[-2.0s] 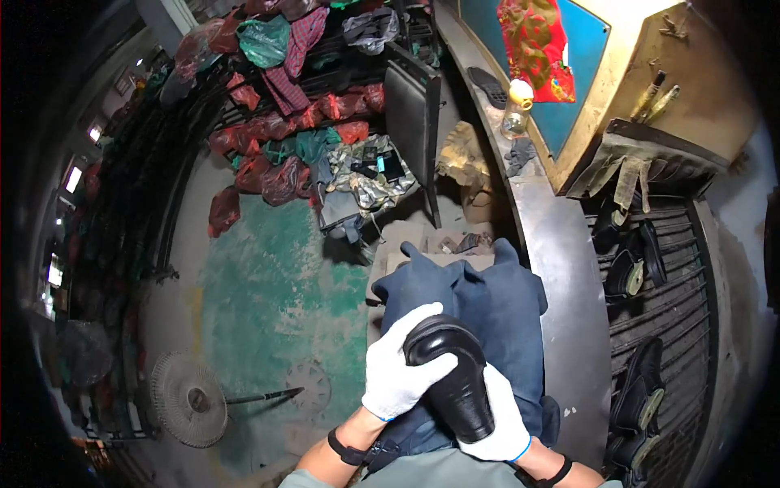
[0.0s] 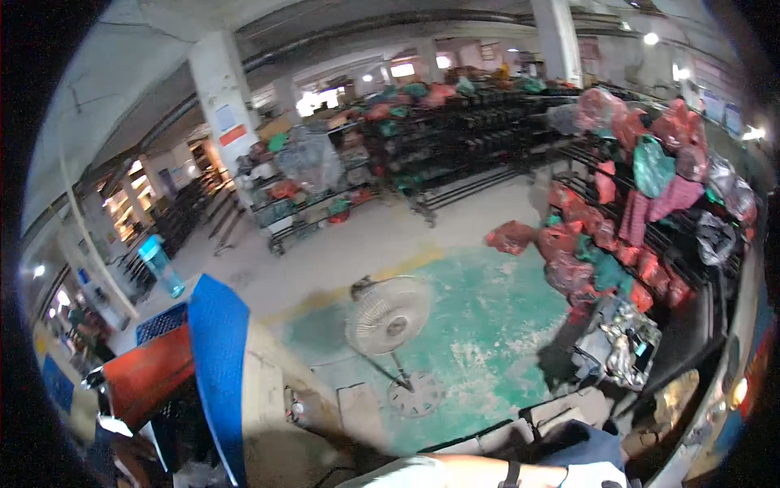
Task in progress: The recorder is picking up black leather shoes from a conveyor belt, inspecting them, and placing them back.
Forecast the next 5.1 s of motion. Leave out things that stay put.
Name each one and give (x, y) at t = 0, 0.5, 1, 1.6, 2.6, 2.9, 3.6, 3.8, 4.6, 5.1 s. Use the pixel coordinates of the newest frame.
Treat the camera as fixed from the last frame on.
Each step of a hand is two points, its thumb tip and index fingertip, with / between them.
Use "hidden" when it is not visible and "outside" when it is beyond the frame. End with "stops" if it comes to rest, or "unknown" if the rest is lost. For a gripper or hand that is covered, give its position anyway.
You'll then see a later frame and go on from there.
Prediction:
black leather shoe: hidden hidden outside outside outside outside outside (627, 485) outside outside
left hand: outside outside (642, 464)/(649, 479) (632, 486)/(646, 487) outside outside outside outside outside outside

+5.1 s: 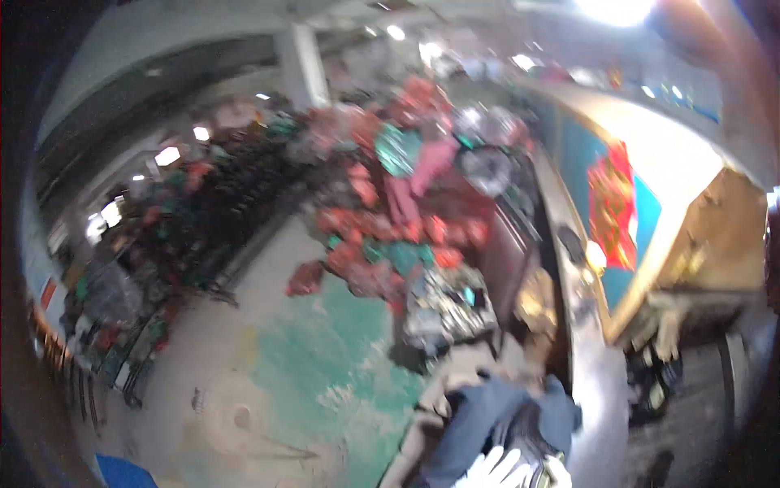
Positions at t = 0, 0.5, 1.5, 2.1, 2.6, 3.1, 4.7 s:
black leather shoe: (526, 445) (527, 468) (507, 448) outside hidden hidden hidden
black rubber sole: (516, 441) (505, 458) hidden hidden hidden hidden hidden
left hand: outside/(533, 460) (535, 455)/(513, 412) (512, 410)/(526, 407) (529, 430)/(535, 431) (520, 440)/(529, 433) (548, 445)/(557, 441) (571, 381)/(578, 372)
right hand: (554, 466)/(536, 459) (532, 483)/(528, 457) outside/(526, 474) outside (665, 395)/(688, 373) (627, 460)/(639, 449) (567, 448)/(617, 402)

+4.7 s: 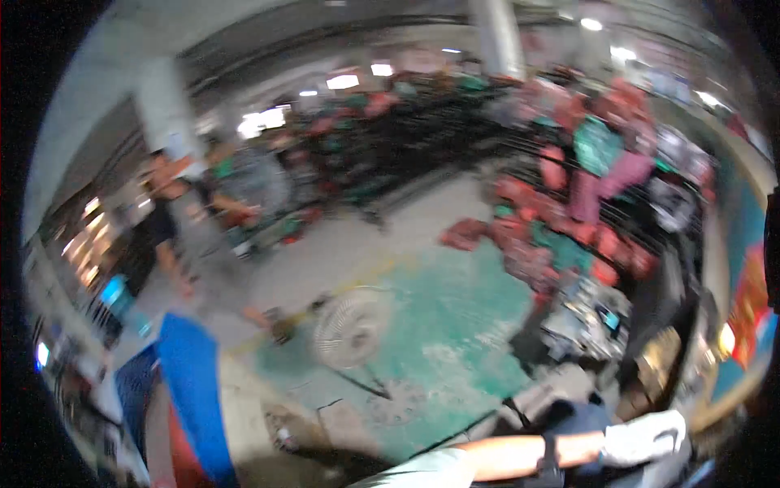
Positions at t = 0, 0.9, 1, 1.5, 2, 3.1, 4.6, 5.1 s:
black leather shoe: hidden outside outside (611, 486) outside (613, 464) outside (599, 476)
black rubber sole: hidden (621, 465) (621, 465) (618, 454) (588, 485) outside (582, 480) (584, 464)
left hand: (664, 446)/(672, 441) (633, 456)/(654, 450) (635, 454)/(654, 450) (644, 461)/(661, 443) outside outside/(592, 472) outside/(594, 485) (543, 464)/(555, 477)
right hand: outside/(676, 486) outside outside outside outside/(639, 465) outside outside outside

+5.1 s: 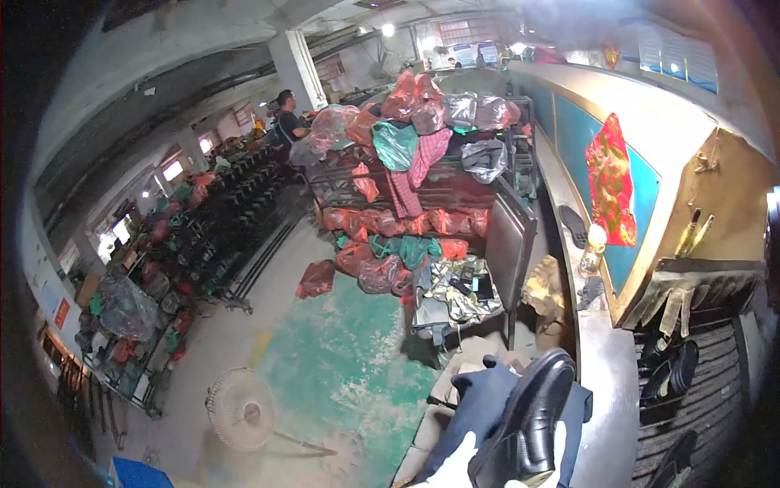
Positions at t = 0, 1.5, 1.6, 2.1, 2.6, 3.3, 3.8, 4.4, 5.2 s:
black leather shoe: (526, 421) (526, 454) (530, 458) (590, 482) hidden hidden hidden (664, 466) (664, 466)
black leather shoe: (658, 376) (658, 376) (658, 376) (658, 376) (663, 382) (667, 389) (664, 435) (572, 441) (536, 440)
black rubber sole: (500, 421) (496, 448) (500, 452) (568, 474) hidden hidden hidden hidden hidden
black rubber sole: (684, 366) (684, 366) (684, 366) (684, 366) (686, 377) (534, 436) (521, 442) (541, 407) (533, 401)
left hand: (469, 438)/(495, 440) (520, 437)/(524, 395) (529, 433)/(536, 399) (583, 427)/(590, 408) (553, 447)/(558, 436) (537, 445)/(543, 409) (533, 419)/(552, 401) (536, 382)/(564, 375) (527, 396)/(558, 379)
right hand: (508, 485)/(555, 434) outside/(533, 459) outside/(537, 460) outside/(600, 476) (690, 392)/(690, 393) (660, 400)/(673, 396) (666, 458)/(664, 432) outside/(595, 445) outside/(557, 455)

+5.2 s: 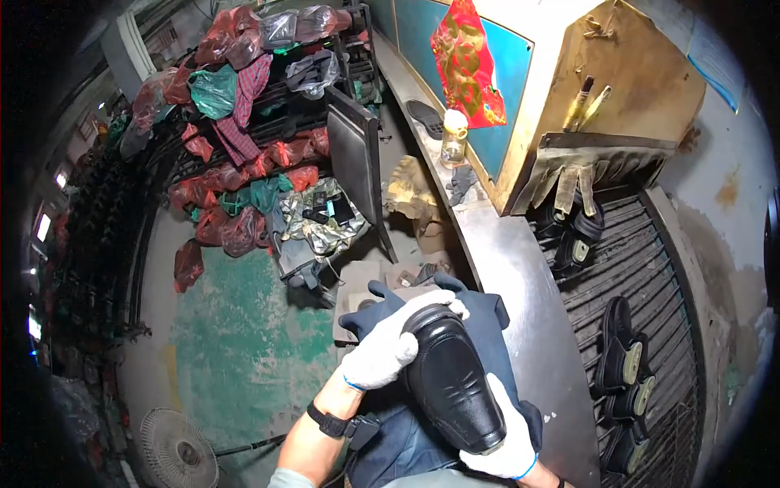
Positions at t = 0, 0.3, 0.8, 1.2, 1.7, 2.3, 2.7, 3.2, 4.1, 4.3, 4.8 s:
black leather shoe: (456, 384) (447, 375) (447, 383) (446, 373) (426, 353) (434, 351) (419, 372) (458, 380) (447, 403) (463, 408) (594, 362)
black rubber sole: (427, 351) (416, 338) (438, 377) (461, 452) (437, 385) (434, 362) (404, 427) (423, 372) (409, 405) (424, 411) hidden
left hand: (415, 347)/(452, 301) (437, 356)/(455, 284) (451, 463)/(472, 449) (455, 460)/(472, 445) (439, 413)/(434, 376) (429, 373)/(414, 363) (462, 444)/(395, 372) (471, 452)/(479, 416) (396, 352)/(409, 325) (416, 336)/(434, 335) (467, 345)/(483, 340)
right hand: (456, 457)/(491, 380) (449, 444)/(483, 369) (485, 330)/(465, 301) outside/(482, 479) (471, 428)/(454, 387) (454, 377)/(466, 341) (455, 428)/(455, 395) (494, 393)/(462, 385) (471, 459)/(465, 385) (491, 451)/(467, 383) (605, 369)/(605, 350)

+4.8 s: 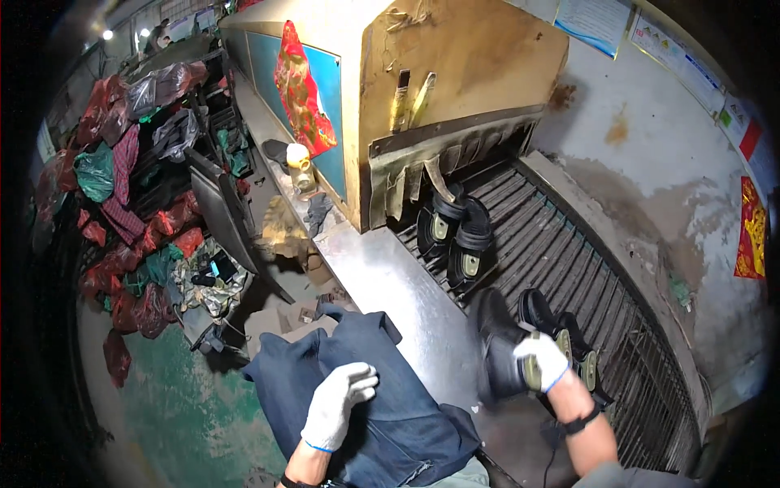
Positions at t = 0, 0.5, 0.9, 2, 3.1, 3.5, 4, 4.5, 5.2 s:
black leather shoe: (502, 348) (515, 336) (526, 327) stops
black leather shoe: (466, 262) (466, 262) (466, 262) hidden (496, 316) (396, 375) (338, 425) (353, 421) (329, 418)
black rubber sole: (475, 226) (477, 226) (357, 373) (320, 403) (342, 423) (315, 443) (276, 401) (269, 392) (291, 381)
black rubber sole: (448, 201) hidden hidden (449, 231) (387, 324) stops
left hand: (344, 377)/(365, 366) (347, 399)/(354, 387) (361, 381)/(369, 368) (305, 388)/(305, 356) (303, 388)/(314, 360) (276, 390)/(305, 361) (247, 389)/(289, 334) (261, 377)/(281, 320) (272, 383)/(302, 329)
right hand: (519, 350)/(515, 330) (489, 232)/(493, 226) (447, 380)/(455, 354) (448, 292)/(467, 263) (508, 336)/(489, 321) (426, 429)/(418, 360) (375, 477)/(386, 400) (386, 480)/(399, 401) (383, 467)/(384, 401)

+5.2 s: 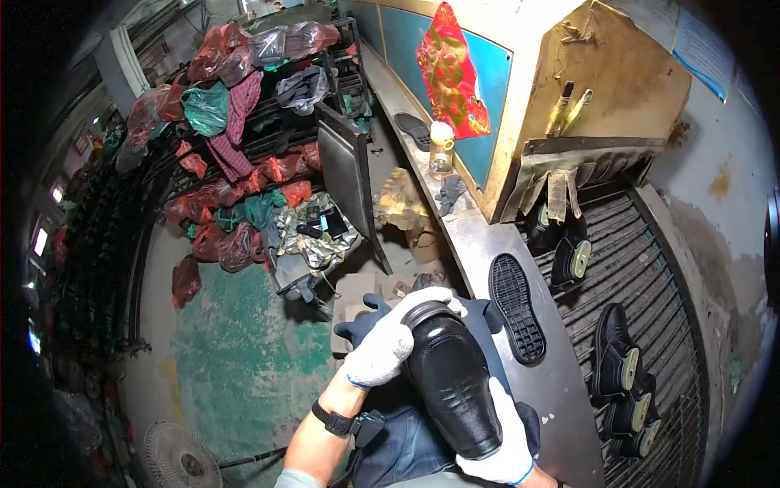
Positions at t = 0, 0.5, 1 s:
black leather shoe: (453, 384) (435, 387) (440, 387)
black rubber sole: (427, 342) (409, 349) (435, 378)
left hand: (415, 339)/(448, 294) (417, 364)/(444, 302) (459, 469)/(475, 454)
right hand: (463, 446)/(493, 381) (433, 435)/(466, 378) (478, 390)/(457, 314)

